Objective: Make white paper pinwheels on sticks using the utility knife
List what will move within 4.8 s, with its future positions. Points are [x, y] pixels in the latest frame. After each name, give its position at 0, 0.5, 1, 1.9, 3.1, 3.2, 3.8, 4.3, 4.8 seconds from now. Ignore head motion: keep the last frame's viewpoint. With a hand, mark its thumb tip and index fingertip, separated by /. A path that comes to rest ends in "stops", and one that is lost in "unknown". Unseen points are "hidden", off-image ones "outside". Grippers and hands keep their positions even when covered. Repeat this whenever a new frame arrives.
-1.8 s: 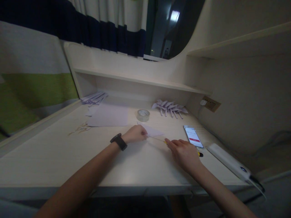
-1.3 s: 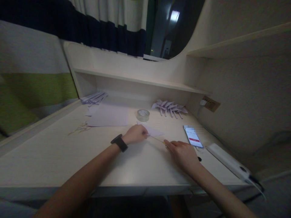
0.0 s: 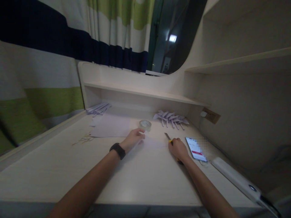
folded white paper square: [153, 143] [153, 143] [154, 141] [166, 133] [152, 150] [150, 147] [147, 140] [155, 150] [155, 163]
narrow white paper strip: [139, 140] [136, 134] [138, 134] hidden [151, 138] stops
left hand: [145, 136]/[145, 133] [136, 137]/[138, 134] [133, 135]/[134, 134] [147, 132]/[148, 127] [145, 134]/[142, 138] [142, 132]/[139, 135] [137, 128]/[134, 131] [145, 136]/[144, 138] [144, 152]/[144, 153]
right hand: [171, 142]/[173, 143] [153, 143]/[158, 141] [158, 142]/[159, 142] [159, 134]/[158, 135] unknown

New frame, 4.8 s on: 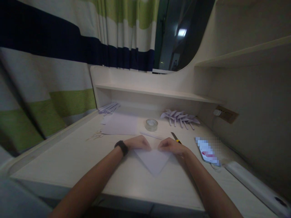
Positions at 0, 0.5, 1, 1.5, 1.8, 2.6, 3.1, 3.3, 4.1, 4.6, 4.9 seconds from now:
folded white paper square: [154, 160] [156, 161] [164, 149] [152, 131] [152, 133] [155, 133] [155, 136] [153, 137] [160, 127] [158, 133] [157, 128]
left hand: [150, 150]/[150, 152] [148, 151]/[148, 152] [143, 142]/[142, 145] [151, 135]/[151, 137] [153, 136]/[152, 140] [147, 132]/[145, 134] [146, 131]/[146, 130] [144, 130]/[145, 128] [145, 131]/[147, 133] [150, 138]/[150, 137] [151, 134]/[150, 134]
right hand: [160, 151]/[160, 153] [163, 152]/[163, 153] [172, 143]/[172, 144] [160, 136]/[160, 133] [152, 147]/[156, 129] [164, 134]/[164, 135] [166, 135]/[166, 128] [168, 141]/[164, 134] [172, 131]/[169, 133] [168, 133]/[169, 134] [170, 132]/[171, 133]

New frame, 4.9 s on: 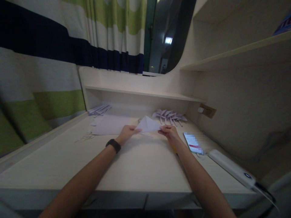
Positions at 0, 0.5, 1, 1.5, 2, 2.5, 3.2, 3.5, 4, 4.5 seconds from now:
folded white paper square: [148, 125] [147, 124] [152, 130] [152, 135] [152, 135] [152, 135] [151, 134] [151, 135] [148, 129] [146, 129]
left hand: [142, 130]/[142, 132] [142, 130]/[141, 130] [148, 132]/[144, 127] [146, 129]/[145, 127] [146, 129]/[146, 127] [146, 129]/[146, 128] [147, 131]/[148, 128] [147, 130]/[148, 128] [143, 126]/[144, 123] [141, 125]/[142, 122]
right hand: [160, 128]/[161, 129] [160, 126]/[162, 123] [153, 129]/[155, 125] [150, 131]/[154, 126] [150, 131]/[154, 126] [150, 131]/[155, 125] [148, 133]/[151, 126] [151, 128]/[152, 125] [148, 115]/[149, 116] [148, 113]/[150, 113]

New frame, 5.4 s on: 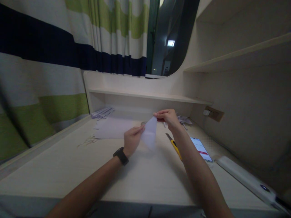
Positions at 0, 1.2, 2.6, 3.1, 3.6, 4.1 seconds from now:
folded white paper square: [150, 133] [152, 134] [150, 135] [149, 134] [149, 136] [142, 150]
left hand: [144, 129]/[146, 126] [146, 129]/[147, 127] [144, 130]/[145, 127] [143, 129]/[144, 126] [144, 129]/[144, 128] [146, 130]/[144, 135]
right hand: [154, 114]/[155, 115] [154, 116]/[157, 118] [151, 127]/[154, 130] [150, 130]/[153, 133] [151, 133]/[152, 137] [144, 141]/[147, 146]

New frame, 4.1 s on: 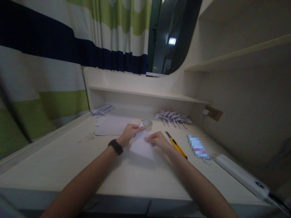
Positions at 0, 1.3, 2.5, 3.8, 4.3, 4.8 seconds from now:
folded white paper square: [142, 147] [138, 142] [134, 139] [144, 141] [146, 157] [145, 159]
left hand: [146, 127]/[143, 132] [141, 125]/[137, 130] [137, 123]/[134, 128] [140, 123]/[139, 127] [145, 147]/[142, 149] [145, 148]/[143, 151]
right hand: [144, 139]/[147, 143] [143, 144]/[148, 147] [143, 152]/[147, 153] [149, 138]/[151, 141] [150, 150]/[151, 150] [149, 150]/[150, 151]

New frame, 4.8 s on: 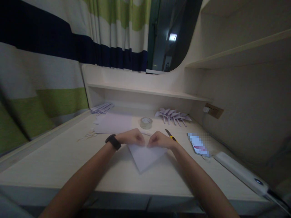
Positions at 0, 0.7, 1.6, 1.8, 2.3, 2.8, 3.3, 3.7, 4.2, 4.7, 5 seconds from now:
folded white paper square: [145, 156] [137, 153] [131, 151] [132, 154] [134, 150] [133, 150] [133, 151] [131, 150] [139, 150] [145, 144] [148, 142]
left hand: [145, 146]/[143, 148] [143, 146]/[142, 147] [138, 144]/[137, 146] [143, 146]/[139, 149] [144, 140]/[140, 144] [144, 141]/[141, 143] [146, 140]/[142, 143] [142, 140]/[141, 142] [145, 141]/[142, 145] [142, 138]/[137, 140] [139, 134]/[136, 137]
right hand: [149, 147]/[150, 148] [150, 150]/[153, 151] [148, 150]/[151, 153] [149, 150]/[150, 150] [147, 137]/[150, 140] [147, 138]/[149, 139] [148, 138]/[149, 139] [154, 139]/[153, 140] [150, 138]/[151, 141] [158, 134]/[159, 137] [162, 133]/[162, 135]

